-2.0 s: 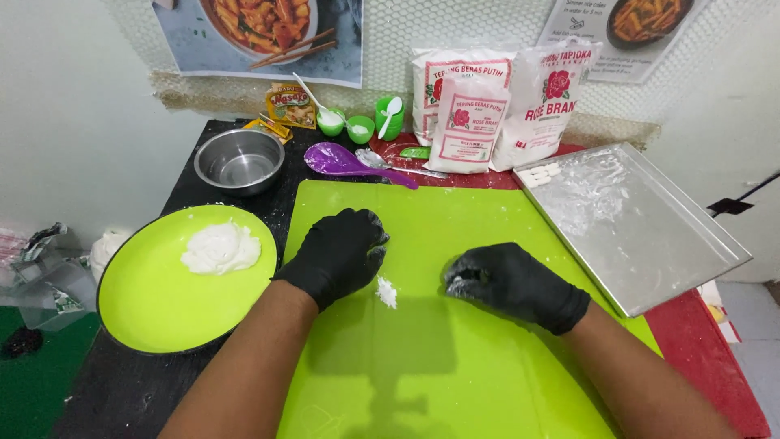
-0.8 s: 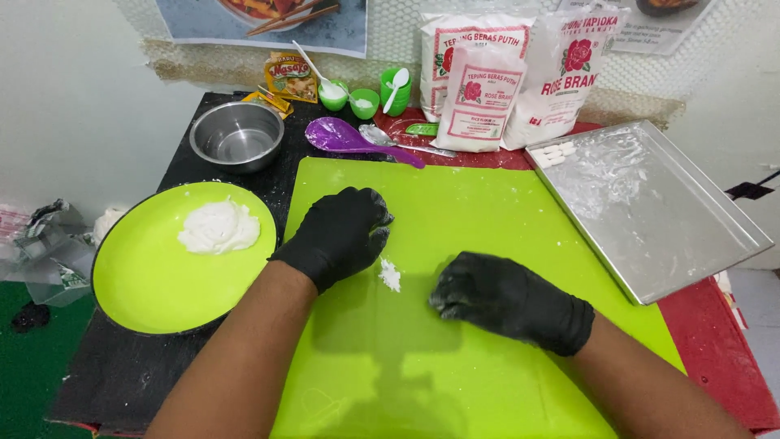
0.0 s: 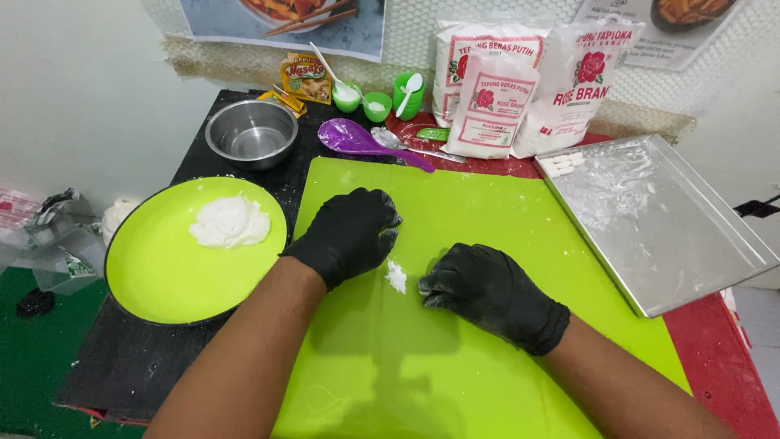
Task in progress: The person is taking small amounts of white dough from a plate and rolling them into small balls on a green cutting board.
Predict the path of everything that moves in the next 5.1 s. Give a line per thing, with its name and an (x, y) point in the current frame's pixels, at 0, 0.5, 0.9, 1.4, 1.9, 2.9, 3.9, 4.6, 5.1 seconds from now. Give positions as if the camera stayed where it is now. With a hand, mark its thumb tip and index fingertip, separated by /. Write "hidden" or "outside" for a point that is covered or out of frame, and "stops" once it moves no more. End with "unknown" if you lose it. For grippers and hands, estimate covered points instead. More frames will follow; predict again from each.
small white dough piece: hidden hidden hidden hidden (432, 262) (390, 261) (387, 261) (392, 271) (390, 257)
left hand: (392, 235)/(388, 227) (394, 233)/(390, 225) (393, 233)/(389, 228) (394, 233)/(389, 228) (373, 239)/(386, 224) (367, 238)/(384, 216) stops
right hand: (422, 300)/(433, 292) (422, 294)/(428, 288) (433, 299)/(437, 296) (433, 287)/(428, 286) (425, 265)/(426, 252) (394, 259)/(393, 255) (389, 263)/(396, 257) (395, 266)/(398, 265) (392, 256)/(399, 253)

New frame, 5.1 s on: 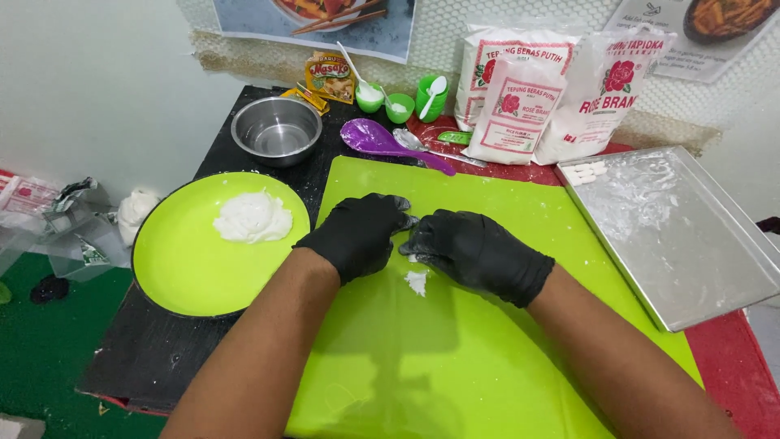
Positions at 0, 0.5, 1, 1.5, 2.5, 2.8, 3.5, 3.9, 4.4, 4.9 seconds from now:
small white dough piece: (412, 259) (416, 268) (418, 257) (406, 260) (428, 268) (436, 276) (427, 260) (424, 262) (421, 265) (418, 268)
right hand: (414, 257)/(422, 255) (415, 269)/(419, 262) (420, 259)/(427, 254) (410, 263)/(415, 256) (430, 264)/(433, 260) (437, 278)/(440, 268) (427, 272)/(434, 257) (410, 255)/(418, 249) (403, 268)/(402, 266) (421, 263)/(431, 263)

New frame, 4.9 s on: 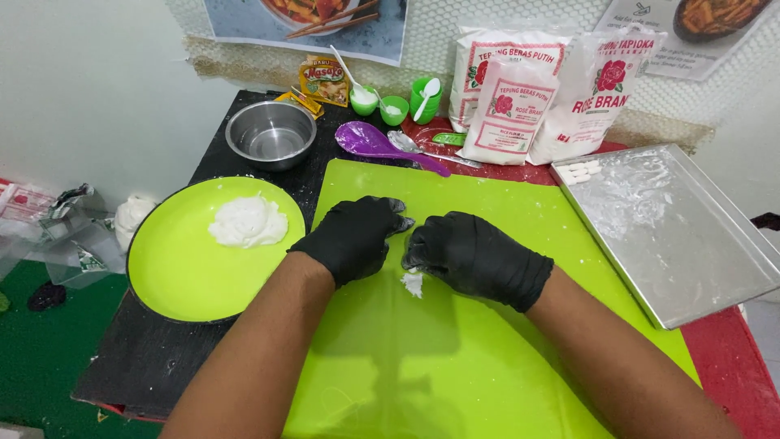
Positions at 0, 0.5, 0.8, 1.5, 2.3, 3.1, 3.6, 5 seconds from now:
small white dough piece: (413, 270) (428, 270) (432, 272) (428, 272) (409, 260) (404, 247) hidden hidden
right hand: (417, 264)/(427, 264) (423, 275)/(432, 265) (434, 274)/(438, 268) (427, 276)/(438, 271) (412, 258)/(413, 256) (406, 252)/(411, 245) (385, 272)/(396, 269) (387, 281)/(401, 271)

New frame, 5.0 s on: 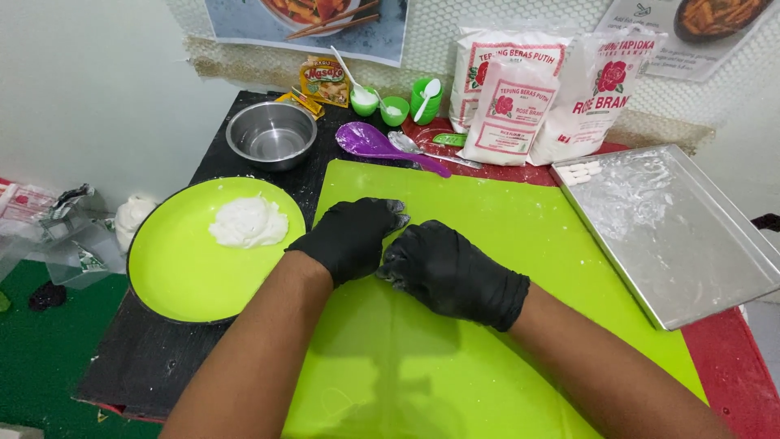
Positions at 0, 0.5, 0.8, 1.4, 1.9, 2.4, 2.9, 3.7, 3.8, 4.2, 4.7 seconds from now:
small white dough piece: hidden (381, 289) (389, 303) (404, 287) (414, 275) (416, 271) (420, 274) (425, 280) (425, 279) (423, 267) hidden
right hand: (387, 281)/(401, 271) (379, 286)/(393, 279) (380, 306)/(400, 296) (409, 271)/(414, 270) (419, 275)/(428, 269) (422, 268)/(427, 261) (415, 273)/(427, 267) (429, 285)/(438, 278) (427, 284)/(435, 277) (426, 267)/(431, 263) (413, 271)/(417, 270)

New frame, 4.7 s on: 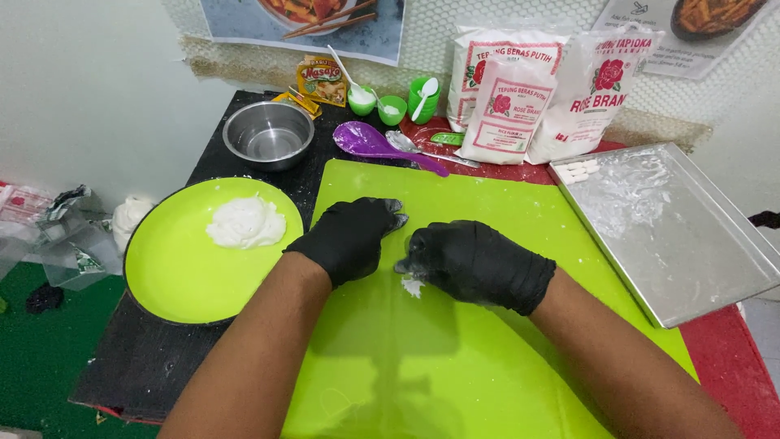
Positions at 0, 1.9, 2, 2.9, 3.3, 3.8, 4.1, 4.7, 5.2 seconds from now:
small white dough piece: hidden hidden (489, 287) (489, 305) (540, 335) (528, 319) (523, 345) (490, 337) hidden
left hand: (375, 242)/(399, 216) (396, 238)/(407, 216) stops
right hand: (412, 271)/(417, 270) (500, 268)/(492, 278) (485, 292)/(487, 284) (488, 313)/(493, 305) (535, 342)/(534, 334) (531, 323)/(527, 316) (512, 360)/(514, 344) (492, 342)/(490, 330) (471, 326)/(473, 310)

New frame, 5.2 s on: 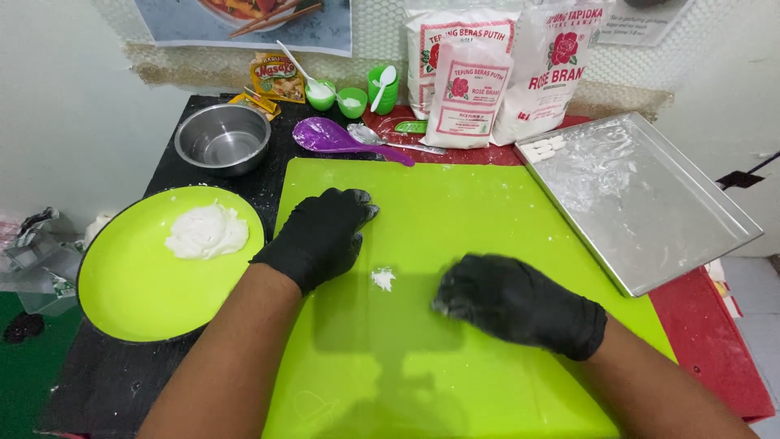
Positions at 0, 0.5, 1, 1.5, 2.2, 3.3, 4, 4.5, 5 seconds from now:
small white dough piece: hidden hidden hidden hidden hidden (466, 269) (462, 267) (453, 258) hidden
right hand: (438, 314)/(440, 297) (452, 298)/(444, 294) (460, 274)/(454, 267) (457, 281)/(451, 271) (462, 273)/(453, 265) (461, 275)/(465, 269) (457, 270)/(459, 261) (454, 273)/(449, 246) (435, 257)/(441, 255)

